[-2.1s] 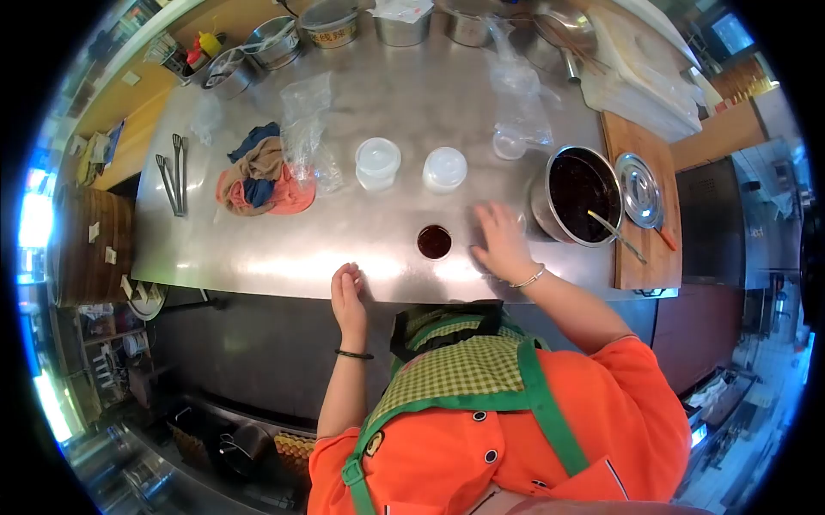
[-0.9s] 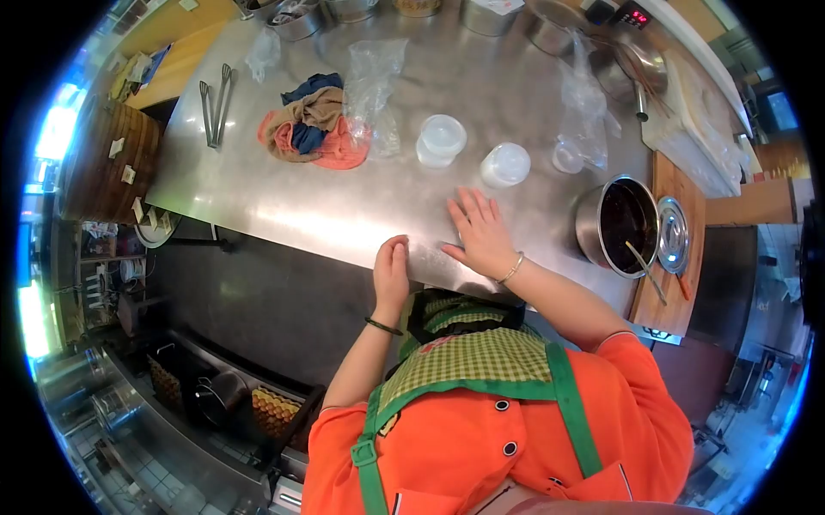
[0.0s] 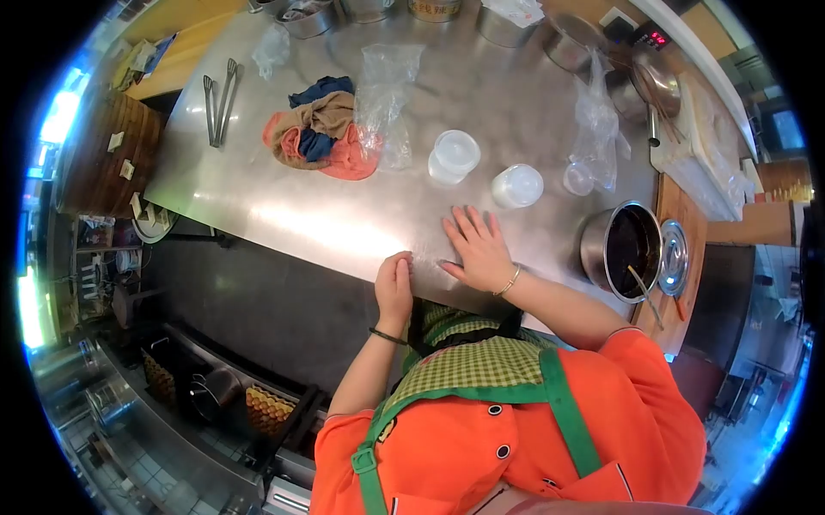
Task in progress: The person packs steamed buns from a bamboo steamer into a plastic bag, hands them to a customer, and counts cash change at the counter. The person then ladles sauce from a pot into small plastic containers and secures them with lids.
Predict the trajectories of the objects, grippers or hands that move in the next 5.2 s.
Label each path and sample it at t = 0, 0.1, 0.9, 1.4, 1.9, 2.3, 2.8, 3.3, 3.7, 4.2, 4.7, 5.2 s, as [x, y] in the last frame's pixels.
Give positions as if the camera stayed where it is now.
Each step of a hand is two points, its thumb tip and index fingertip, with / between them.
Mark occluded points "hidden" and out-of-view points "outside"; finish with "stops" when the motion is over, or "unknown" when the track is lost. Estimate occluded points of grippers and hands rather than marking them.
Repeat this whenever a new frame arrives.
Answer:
small clear plastic sauce cup: [482, 250] [482, 250] [482, 250] [482, 250] [482, 250] [433, 219] [437, 223] [438, 214] stops
round clear plastic lid: hidden hidden hidden [442, 225] [442, 225] [442, 223] [438, 221] [442, 212] [435, 210] stops
small clear plastic sauce cup: hidden hidden [522, 182] [553, 274] [519, 275] [497, 276] [497, 276] [497, 276] [508, 276] [545, 276] [564, 267] [588, 250]
long-handled metal ladle: [643, 292] [643, 292] [643, 292] [643, 292] [643, 292] [643, 292] [643, 292] [643, 292] [643, 292] [657, 270] [656, 278] [666, 280]
left hand: [402, 262]/[409, 256] [402, 262]/[409, 256] [461, 246]/[470, 219] [562, 302]/[551, 246] [512, 298]/[503, 259] [442, 240]/[425, 200] [443, 241]/[427, 200] [447, 241]/[442, 196] [494, 300]/[510, 259] [543, 273]/[543, 256] [564, 267]/[562, 244] [593, 275]/[588, 228]
right hand: [451, 263]/[453, 219] [448, 259]/[449, 217] [526, 194]/[535, 160] [576, 277]/[552, 262] [552, 309]/[546, 293] [459, 235]/[453, 204] [453, 234]/[442, 200] [508, 263]/[508, 231] [636, 315]/[642, 307] [671, 278]/[664, 271] [686, 300]/[679, 293] [698, 306]/[691, 300]

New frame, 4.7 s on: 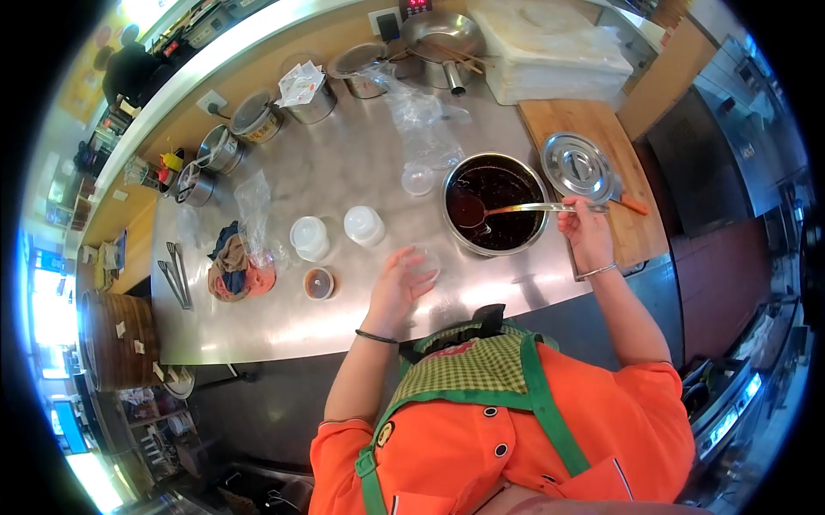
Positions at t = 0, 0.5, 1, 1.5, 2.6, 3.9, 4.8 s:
small clear plastic sauce cup: [421, 265] [421, 240] [424, 232] [458, 205] [440, 219] [361, 291] [358, 292]
long-handled metal ladle: [530, 207] [539, 202] [542, 200] [553, 181] [550, 215] hidden hidden
left hand: [411, 268]/[408, 248] [430, 259]/[410, 222] [429, 246]/[416, 217] [465, 227]/[435, 179] [455, 238]/[410, 193] [376, 303]/[345, 277] [375, 303]/[343, 280]
right hand: [581, 200]/[566, 201] [597, 195]/[583, 196] [602, 195]/[588, 196] [619, 178]/[604, 177] [590, 242]/[584, 236] [319, 248]/[302, 218] [296, 250]/[284, 218]

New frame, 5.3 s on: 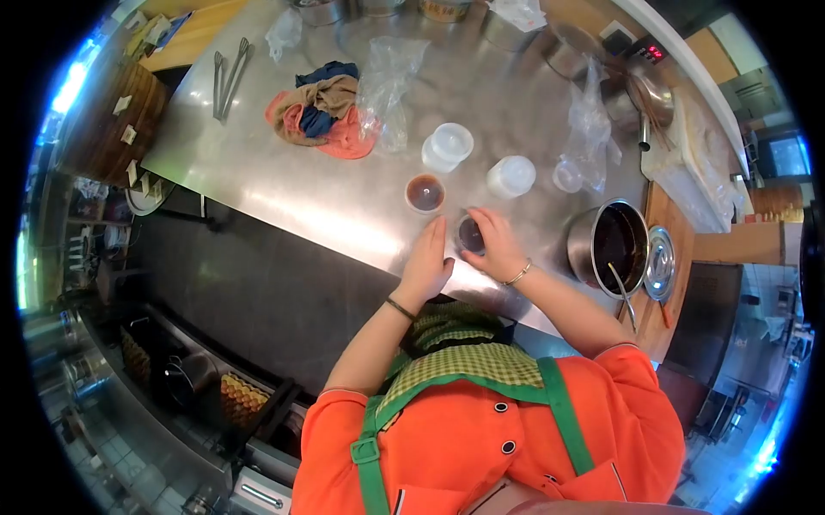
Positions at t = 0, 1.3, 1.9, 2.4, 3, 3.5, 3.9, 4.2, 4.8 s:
small clear plastic sauce cup: [472, 236] [467, 229] [464, 234] [452, 242] [453, 245] [454, 247] [454, 250] [460, 250] [469, 250]
round clear plastic lid: [470, 233] [468, 227] [464, 231] [452, 239] [452, 242] [453, 245] [454, 247] [460, 247] [470, 247]
round clear plastic lid: hidden hidden [508, 206] [507, 226] stops
left hand: [452, 260]/[443, 219] [445, 220]/[460, 210] [438, 218]/[468, 211] [433, 227]/[459, 221] [404, 250]/[403, 241] [391, 243]/[394, 234] [444, 241]/[446, 228] [492, 263]/[497, 230] [494, 255]/[499, 218]
right hand: [469, 251]/[473, 212] [465, 250]/[465, 206] [488, 229]/[492, 188] [441, 249]/[442, 216] [430, 249]/[441, 212] [426, 250]/[430, 209] [464, 246]/[474, 206] [523, 271]/[532, 244] [530, 276]/[532, 254]

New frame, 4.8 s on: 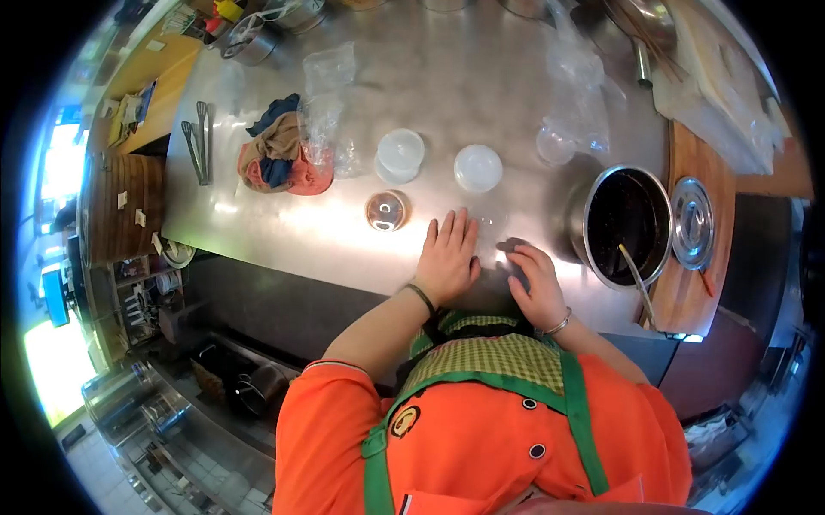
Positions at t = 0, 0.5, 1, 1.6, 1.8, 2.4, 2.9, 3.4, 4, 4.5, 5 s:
small clear plastic sauce cup: [441, 265] [452, 260] [388, 208] [379, 208] stops
round clear plastic lid: [439, 264] [452, 259] [388, 208] [377, 208] stops
small clear plastic sauce cup: hidden hidden hidden [473, 165] [500, 167] [432, 208] [487, 324] [530, 355] [552, 264] [593, 217] [650, 237]
small clear plastic sauce cup: hidden hidden hidden hidden hidden [513, 174] [476, 171] stops
long-handled metal ladle: [637, 281] [637, 281] [637, 281] [637, 281] [637, 281] [637, 281] [637, 281] [658, 260] [657, 262] [695, 270] [713, 291]
left hand: [475, 260]/[472, 220] [464, 281]/[460, 235] [402, 225]/[381, 189] [429, 258]/[410, 226] [455, 258]/[431, 211] [440, 217]/[425, 177] [481, 348]/[496, 303] [514, 370]/[549, 340] [553, 283]/[568, 231] [586, 233]/[602, 183] [637, 257]/[655, 204]
right hand: [513, 282]/[513, 257] [530, 294]/[530, 273] [527, 296]/[526, 277] [470, 173]/[480, 134] [512, 171]/[512, 145] [517, 189]/[530, 165] [558, 309]/[564, 292] [666, 270]/[660, 261] [702, 294]/[691, 288] [733, 308]/[725, 302] [746, 334]/[738, 324]

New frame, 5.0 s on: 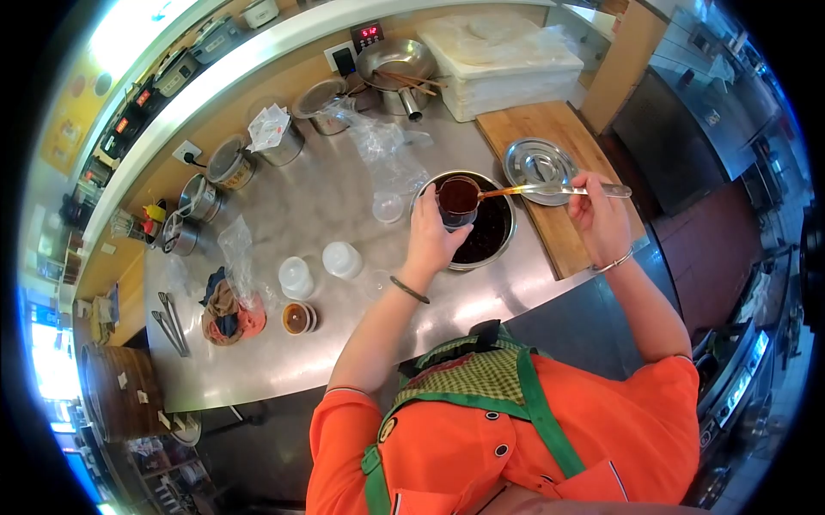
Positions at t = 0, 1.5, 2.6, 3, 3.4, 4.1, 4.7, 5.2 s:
round clear plastic lid: [384, 283] [384, 283] [384, 283] [384, 283] [384, 283] [379, 284] [356, 325] [357, 322]
small clear plastic sauce cup: [455, 209] [406, 242] [399, 252] [363, 298] [354, 320] [354, 323] stops
long-handled metal ladle: [532, 189] [514, 232] [513, 214] [493, 252] stops
left hand: [464, 229]/[434, 186] [422, 256]/[381, 219] [415, 264]/[376, 231] [378, 306]/[343, 280] [367, 330]/[336, 308] [370, 334]/[334, 313] [350, 342]/[332, 328] [350, 334]/[339, 323]
right hand: [593, 178]/[576, 183] [561, 230]/[549, 231] [571, 224]/[557, 222] [507, 271]/[502, 262] [468, 322]/[469, 295] [377, 306]/[364, 276] [359, 341]/[337, 316] [359, 340]/[340, 315]

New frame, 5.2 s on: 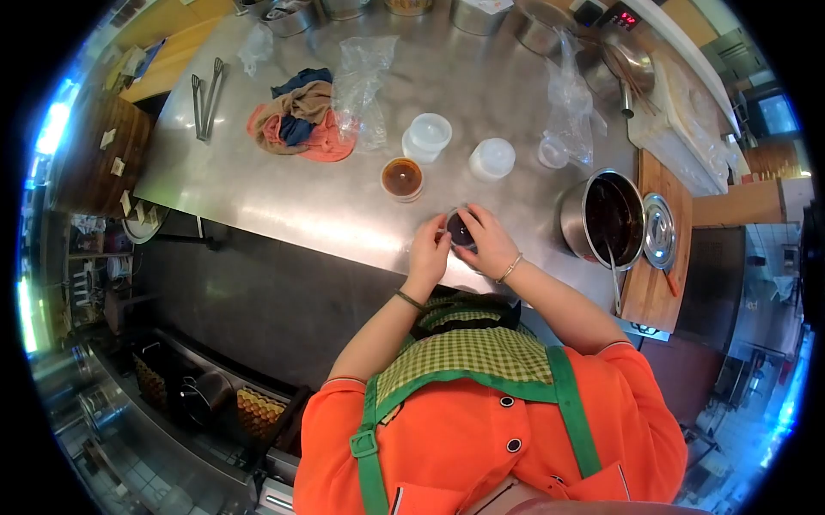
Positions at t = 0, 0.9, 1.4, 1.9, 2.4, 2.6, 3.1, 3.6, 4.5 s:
round clear plastic lid: [462, 228] hidden hidden hidden [451, 226] [451, 226] [399, 171] stops
small clear plastic sauce cup: [462, 230] hidden hidden hidden [450, 229] [450, 229] [399, 172] stops
small clear plastic sauce cup: [492, 158] [492, 158] [492, 158] [492, 158] [492, 158] [492, 158] [492, 158] [500, 158] [527, 306]
left hand: [448, 235]/[442, 215] [421, 237]/[411, 217] [420, 241]/[422, 230] [417, 242]/[420, 234] [418, 244]/[420, 235] [418, 245]/[419, 236] [422, 248]/[424, 238] [462, 225]/[461, 202] [534, 331]/[540, 287]
right hand: [461, 248]/[464, 212] [433, 241]/[439, 195] [433, 240]/[436, 197] [427, 238]/[426, 195] [442, 243]/[432, 198] [449, 247]/[437, 204] [408, 190]/[407, 140] [505, 172]/[516, 135] [615, 279]/[618, 268]

